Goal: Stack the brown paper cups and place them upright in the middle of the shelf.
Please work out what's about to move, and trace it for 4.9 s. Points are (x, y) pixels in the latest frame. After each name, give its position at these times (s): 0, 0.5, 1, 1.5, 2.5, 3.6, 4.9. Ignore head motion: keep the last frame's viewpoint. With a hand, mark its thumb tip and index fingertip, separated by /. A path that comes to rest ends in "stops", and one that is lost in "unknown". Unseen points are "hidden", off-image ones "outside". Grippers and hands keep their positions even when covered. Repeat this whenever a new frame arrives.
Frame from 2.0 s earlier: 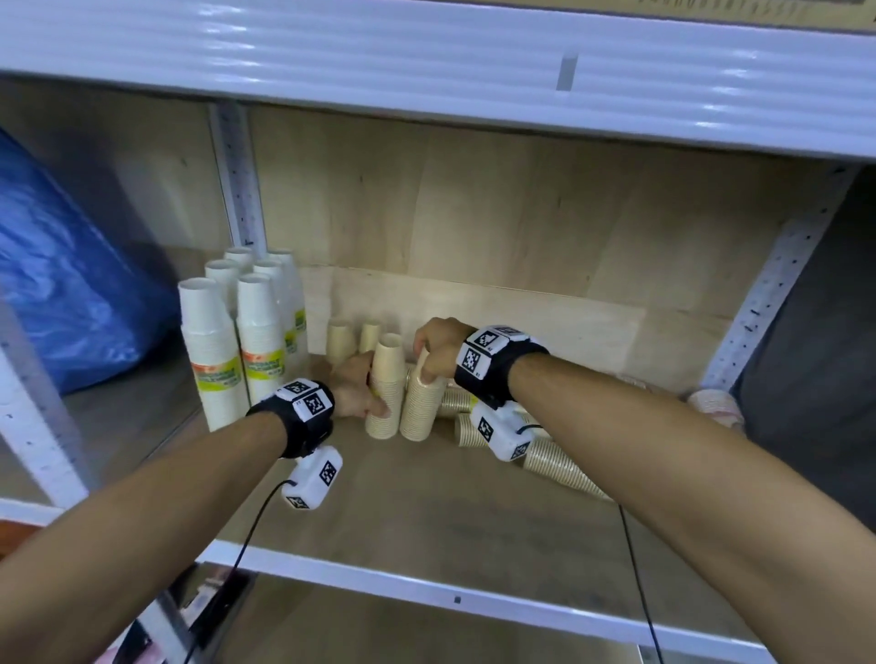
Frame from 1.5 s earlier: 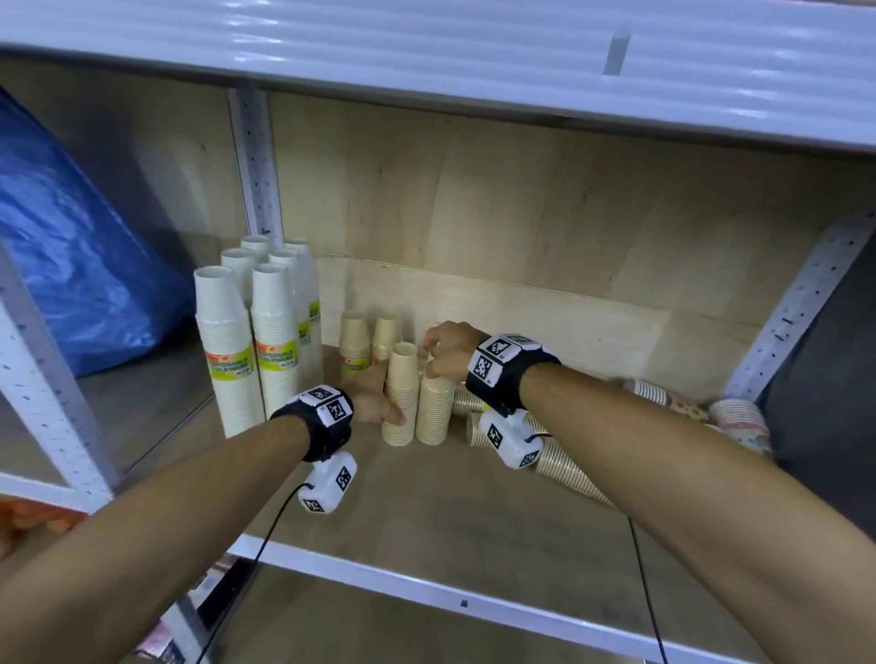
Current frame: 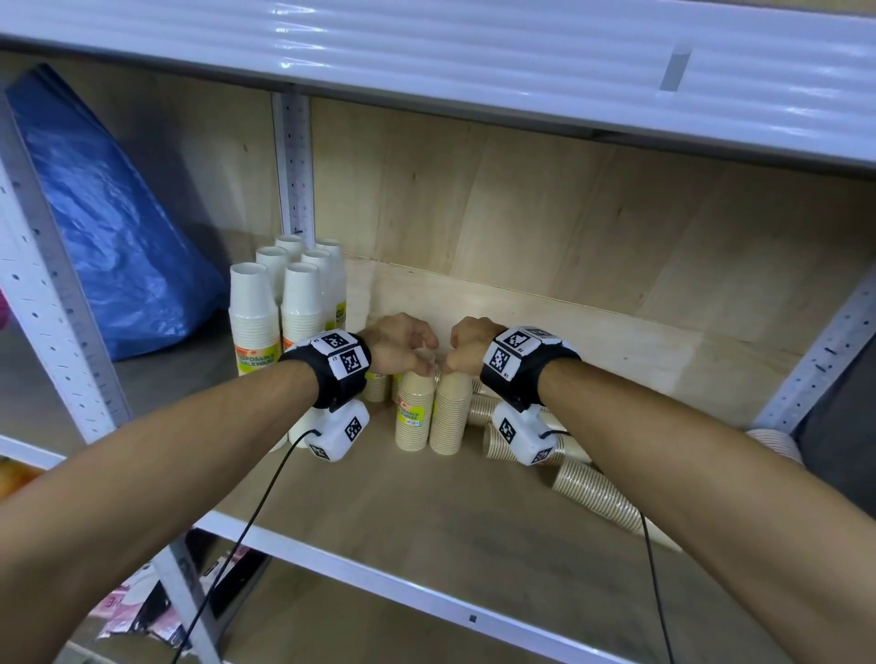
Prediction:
stack of brown paper cups: (415, 407) (413, 407) (413, 406) (388, 383) (371, 371) (403, 354) (403, 354)
stack of brown paper cups: (450, 409) (450, 411) (449, 411) (422, 388) (403, 373) (434, 356) (434, 356)
stack of brown paper cups: (513, 445) (513, 445) (513, 445) (513, 445) (513, 445) (572, 444) (552, 426)
stack of brown paper cups: (609, 501) (609, 501) (609, 501) (609, 501) (609, 501) (635, 497) (601, 464)
left hand: (433, 369)/(437, 347) (432, 367)/(434, 344) (434, 365)/(433, 353) (405, 347)/(410, 337) (401, 324)/(408, 317) (556, 458)/(570, 428) (540, 446)/(548, 406)
right hand: (446, 366)/(462, 360) (447, 364)/(457, 360) (449, 375)/(455, 363) (429, 352)/(428, 338) (412, 340)/(412, 323) (619, 498)/(630, 485) (608, 469)/(602, 435)

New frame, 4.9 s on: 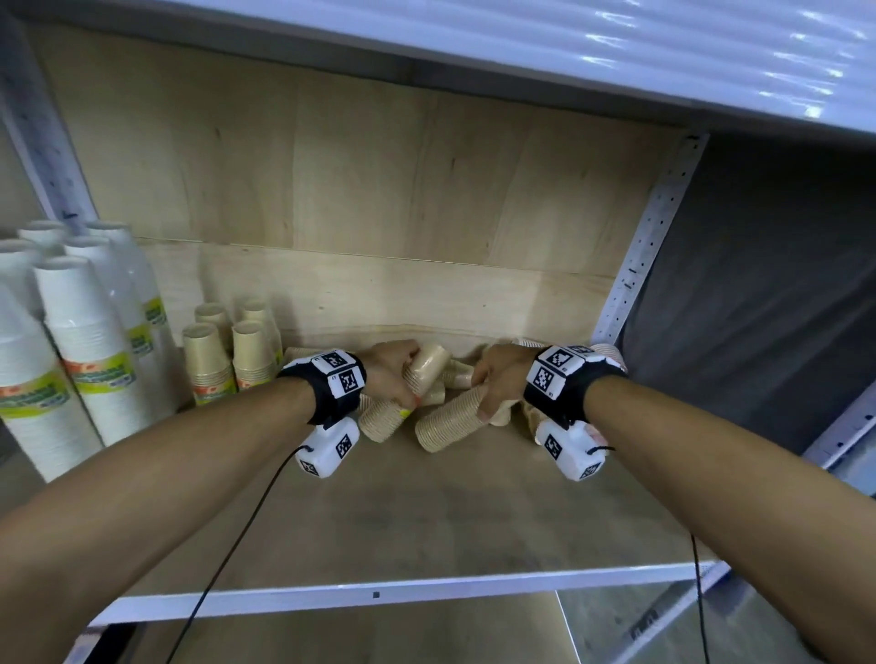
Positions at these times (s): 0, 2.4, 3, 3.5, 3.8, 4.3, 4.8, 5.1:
stack of brown paper cups: (404, 393) (385, 401) (384, 399) (383, 403) (360, 409) (271, 401) (197, 417) (191, 426)
stack of brown paper cups: (460, 416) (424, 401) (426, 398) (422, 398) (401, 405) (322, 402) (254, 411) (242, 415)
left hand: (415, 408)/(418, 367) (401, 360)/(405, 345) (398, 361)/(406, 344) (396, 360)/(405, 342) (372, 360)/(385, 345) (277, 354)/(293, 343) (198, 372)/(217, 359) (190, 383)/(210, 371)
right hand: (478, 414)/(471, 383) (417, 374)/(436, 363) (422, 366)/(435, 347) (411, 361)/(429, 350) (386, 366)/(406, 356) (306, 358)/(326, 346) (233, 378)/(251, 362) (220, 373)/(228, 356)

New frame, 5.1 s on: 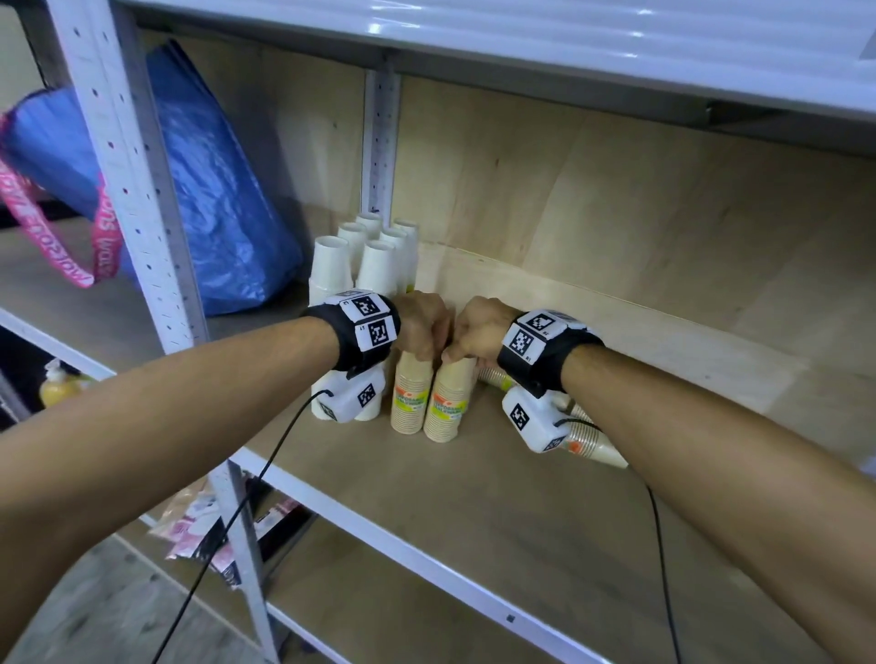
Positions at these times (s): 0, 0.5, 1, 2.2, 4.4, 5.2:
stack of brown paper cups: (411, 390) (427, 372) stops
stack of brown paper cups: (450, 397) (451, 347) stops
stack of brown paper cups: (580, 440) (580, 440) (580, 440) (584, 439) (570, 415) (571, 420)
stack of brown paper cups: (644, 437) (644, 437) (644, 437) (622, 420) (608, 437) (609, 434)
left hand: (422, 357)/(437, 352) (442, 326)/(463, 315) (553, 355)/(561, 335) (577, 451)/(591, 425) (602, 377)/(581, 363) (594, 376)/(597, 369)
right hand: (446, 356)/(459, 345) (468, 344)/(484, 336) (598, 352)/(610, 343) (635, 463)/(630, 433) (617, 398)/(625, 373) (613, 392)/(628, 374)

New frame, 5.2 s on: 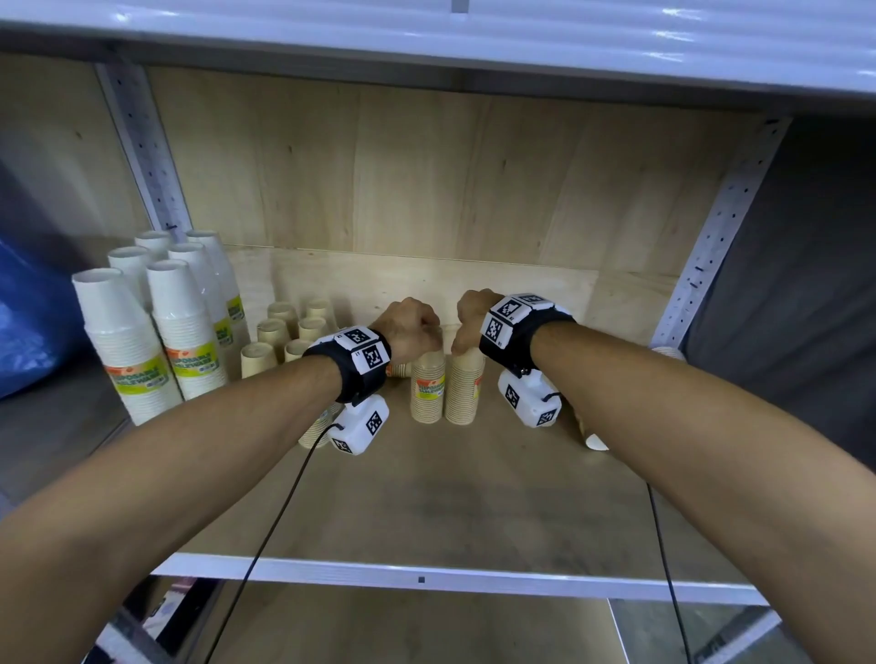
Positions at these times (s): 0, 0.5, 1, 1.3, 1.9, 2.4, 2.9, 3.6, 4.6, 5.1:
stack of brown paper cups: (428, 382) (429, 382) (429, 382) (429, 382) (385, 402) (275, 436) (244, 437) (241, 396) stops
stack of brown paper cups: (464, 382) (464, 381) (464, 381) (465, 381) (430, 402) (323, 436) (289, 437) (306, 445) stops
stack of brown paper cups: (386, 359) (386, 359) (386, 359) (386, 359) (386, 359) (386, 359) (386, 359) (386, 359) (406, 361) (394, 359)
left hand: (438, 335)/(441, 329) (440, 343)/(444, 328) (442, 346)/(445, 327) (442, 345)/(445, 328) (384, 359)/(403, 352) (269, 394)/(293, 386) (237, 399)/(256, 382) (318, 306)/(331, 288) (423, 375)/(427, 341) (423, 380)/(428, 365)

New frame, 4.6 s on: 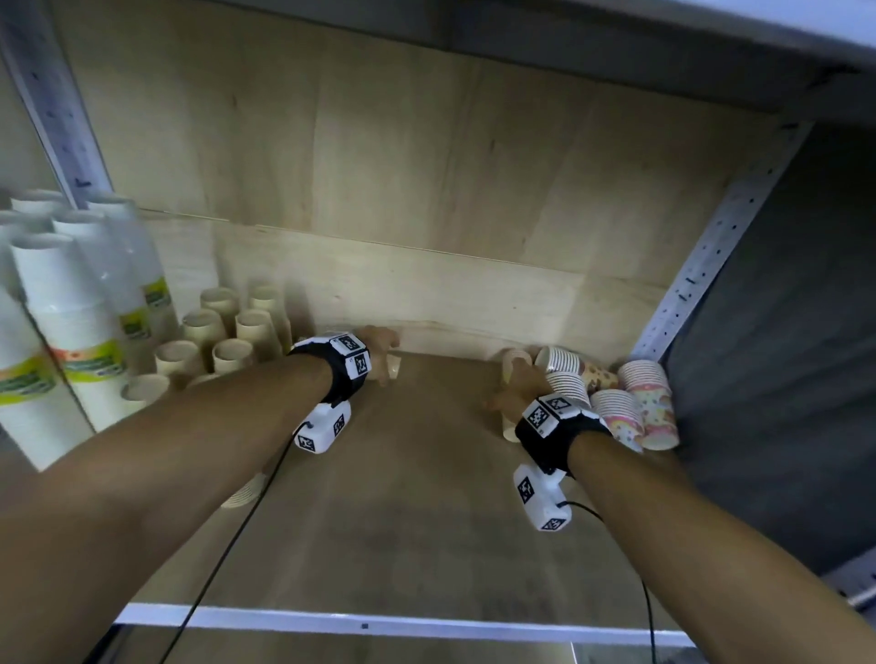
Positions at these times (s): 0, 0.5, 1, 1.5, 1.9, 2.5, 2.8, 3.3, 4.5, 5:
stack of brown paper cups: (367, 361) (354, 358) (357, 360) (394, 357) (412, 375) (411, 380) (408, 382) (325, 431) (115, 533) (127, 532)
stack of brown paper cups: (515, 392) (504, 386) (505, 383) (485, 383) (449, 386) (449, 386) (447, 387) (393, 437) (176, 539) (205, 536)
left hand: (386, 379)/(393, 338) (385, 384)/(392, 365) (388, 385)/(397, 361) (418, 344)/(415, 323) (424, 350)/(427, 322) (433, 338)/(437, 318) (424, 346)/(430, 327) (336, 371)/(356, 355) (118, 464)/(138, 424) (161, 379)/(187, 342)
right hand: (491, 402)/(514, 370) (491, 413)/(516, 382) (499, 376)/(510, 389) (492, 349)/(490, 331) (448, 350)/(450, 328) (452, 344)/(450, 320) (453, 347)/(450, 330) (383, 385)/(398, 364) (156, 468)/(172, 456) (206, 378)/(231, 352)

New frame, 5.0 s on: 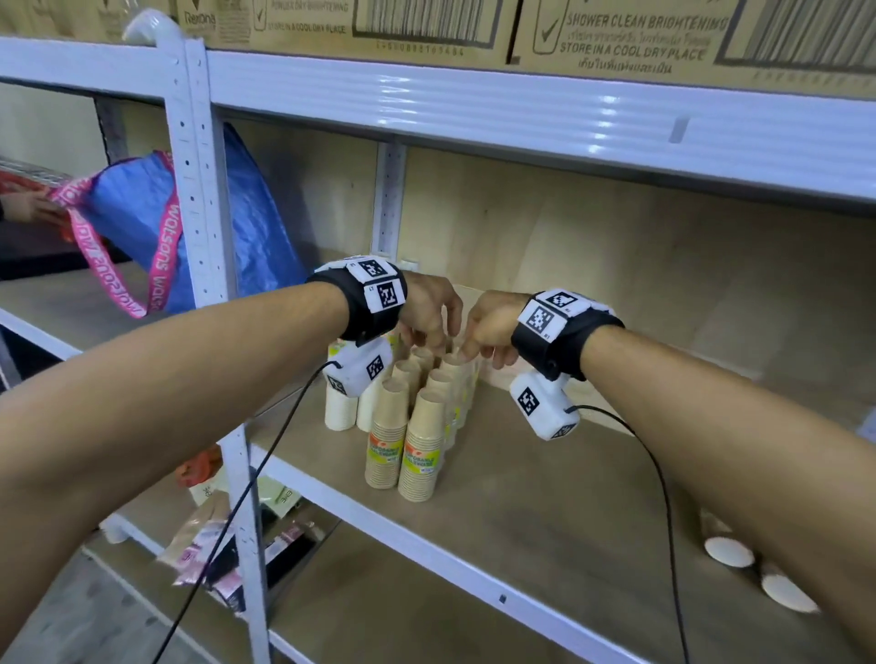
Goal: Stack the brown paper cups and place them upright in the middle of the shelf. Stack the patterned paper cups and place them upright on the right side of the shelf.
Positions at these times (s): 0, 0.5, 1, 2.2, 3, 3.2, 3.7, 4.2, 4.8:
stack of brown patterned cups: (723, 537) (723, 537) (723, 537) (746, 521) (712, 456) (668, 439) (561, 403) (513, 399) (521, 409)
stack of pink patterned cups: (786, 586) (786, 586) (786, 586) (802, 533) (779, 517) (739, 493) (633, 435) (553, 423) (549, 427)
left hand: (435, 355)/(449, 339) (587, 371)/(605, 347) (673, 454)/(709, 428) (726, 528)/(774, 528) (726, 483)/(730, 446) (685, 456)/(699, 427) (566, 403)/(579, 385) (507, 398)/(521, 378) (542, 381)/(540, 368)
right hand: (456, 361)/(469, 351) (625, 385)/(650, 375) (737, 481)/(773, 481) (783, 570)/(851, 529) (774, 496)/(801, 478) (732, 469)/(756, 453) (627, 418)/(641, 402) (550, 410)/(558, 387) (568, 414)/(583, 381)

